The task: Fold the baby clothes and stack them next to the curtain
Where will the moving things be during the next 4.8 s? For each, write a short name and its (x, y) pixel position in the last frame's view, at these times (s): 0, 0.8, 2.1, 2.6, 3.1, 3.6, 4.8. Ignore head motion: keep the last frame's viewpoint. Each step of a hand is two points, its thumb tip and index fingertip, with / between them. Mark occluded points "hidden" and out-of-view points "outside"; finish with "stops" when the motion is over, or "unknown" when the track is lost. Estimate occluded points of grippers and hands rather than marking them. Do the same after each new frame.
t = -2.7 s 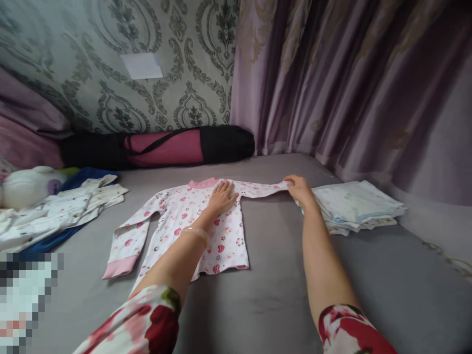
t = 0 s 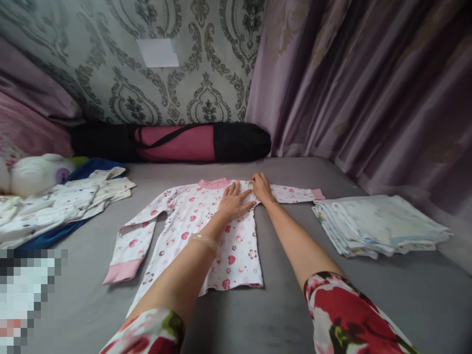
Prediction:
white and pink patterned baby shirt: (210, 228) (208, 225) (208, 234) (211, 234) (211, 231) (210, 233) (205, 238)
left hand: (255, 203)/(251, 191) (255, 203)/(251, 191) (264, 286)/(260, 282) (274, 284)/(272, 280) outside/(320, 314) (178, 296)/(186, 295) (140, 285)/(128, 295)
right hand: (253, 180)/(251, 180) (278, 191)/(282, 186) (260, 202)/(255, 206) (263, 202)/(256, 205) (231, 221)/(234, 205) (248, 267)/(241, 240) (221, 263)/(223, 235)

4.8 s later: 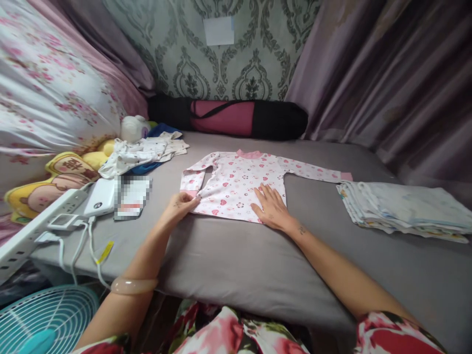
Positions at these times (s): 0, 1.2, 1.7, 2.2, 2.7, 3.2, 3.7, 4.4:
left hand: (204, 199)/(194, 205) (196, 173)/(188, 175) (190, 172)/(190, 172) (183, 174)/(190, 171) (177, 165)/(178, 163) (169, 148)/(163, 153) (172, 153)/(166, 154) (167, 152)/(164, 152)
right hand: (252, 205)/(255, 190) (225, 166)/(230, 158) (222, 158)/(229, 153) (222, 158)/(229, 154) (222, 158)/(228, 154) (223, 156)/(227, 154) (214, 159)/(216, 153) (209, 162)/(214, 154)

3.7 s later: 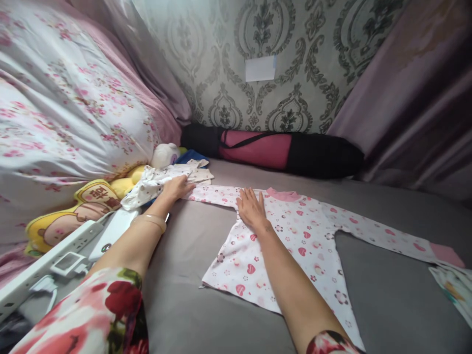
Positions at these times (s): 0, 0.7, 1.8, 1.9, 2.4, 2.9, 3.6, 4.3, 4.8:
left hand: (195, 186)/(188, 185) (190, 184)/(187, 183) (221, 197)/(223, 189) (221, 197)/(223, 189) (214, 199)/(210, 195) (223, 256)/(213, 262) (225, 262)/(213, 254) (258, 254)/(261, 240) (271, 242)/(263, 231)
right hand: (240, 199)/(242, 190) (234, 202)/(240, 191) (244, 204)/(247, 195) (243, 210)/(247, 199) (202, 305)/(207, 270) (346, 294)/(350, 313) (350, 319)/(333, 287) (306, 269)/(304, 246) (299, 256)/(295, 246)

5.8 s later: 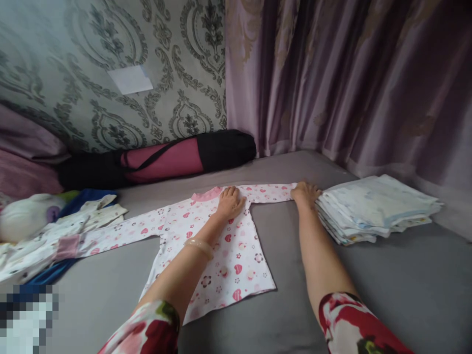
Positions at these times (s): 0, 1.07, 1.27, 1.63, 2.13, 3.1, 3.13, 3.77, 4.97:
left hand: (243, 197)/(240, 191) (250, 202)/(245, 189) (252, 202)/(246, 188) (255, 205)/(248, 187) (250, 204)/(243, 185) (175, 195)/(190, 197) (173, 195)/(190, 197) unknown

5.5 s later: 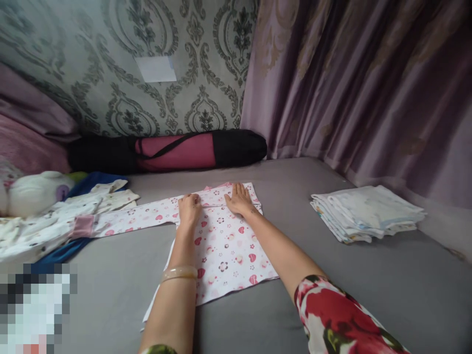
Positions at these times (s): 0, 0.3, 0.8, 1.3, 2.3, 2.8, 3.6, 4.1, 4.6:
left hand: (196, 200)/(200, 197) (194, 202)/(197, 194) (172, 193)/(176, 182) (138, 177)/(144, 170) (147, 173)/(149, 170) (145, 168)/(149, 167) (67, 167)/(76, 165) (102, 216)/(88, 223) (86, 192)/(79, 198)
right hand: (226, 194)/(235, 184) (213, 199)/(217, 188) (193, 206)/(194, 194) (183, 204)/(188, 193) (202, 195)/(210, 186) (227, 188)/(236, 181) (184, 208)/(186, 198) (186, 204)/(186, 197) (179, 209)/(182, 199)

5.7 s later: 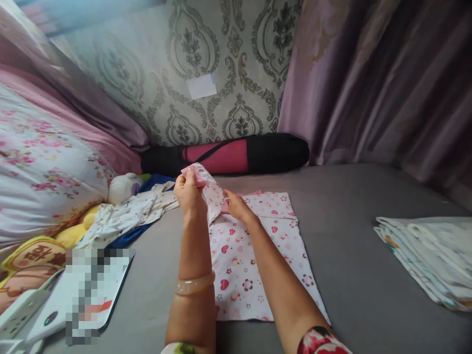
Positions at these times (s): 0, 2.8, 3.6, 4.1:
left hand: (190, 163)/(192, 172) (211, 222)/(213, 218) (214, 202)/(212, 205) (213, 204)/(211, 206)
right hand: (228, 202)/(221, 190) (273, 203)/(272, 201) (276, 200)/(275, 201) (275, 203)/(276, 201)

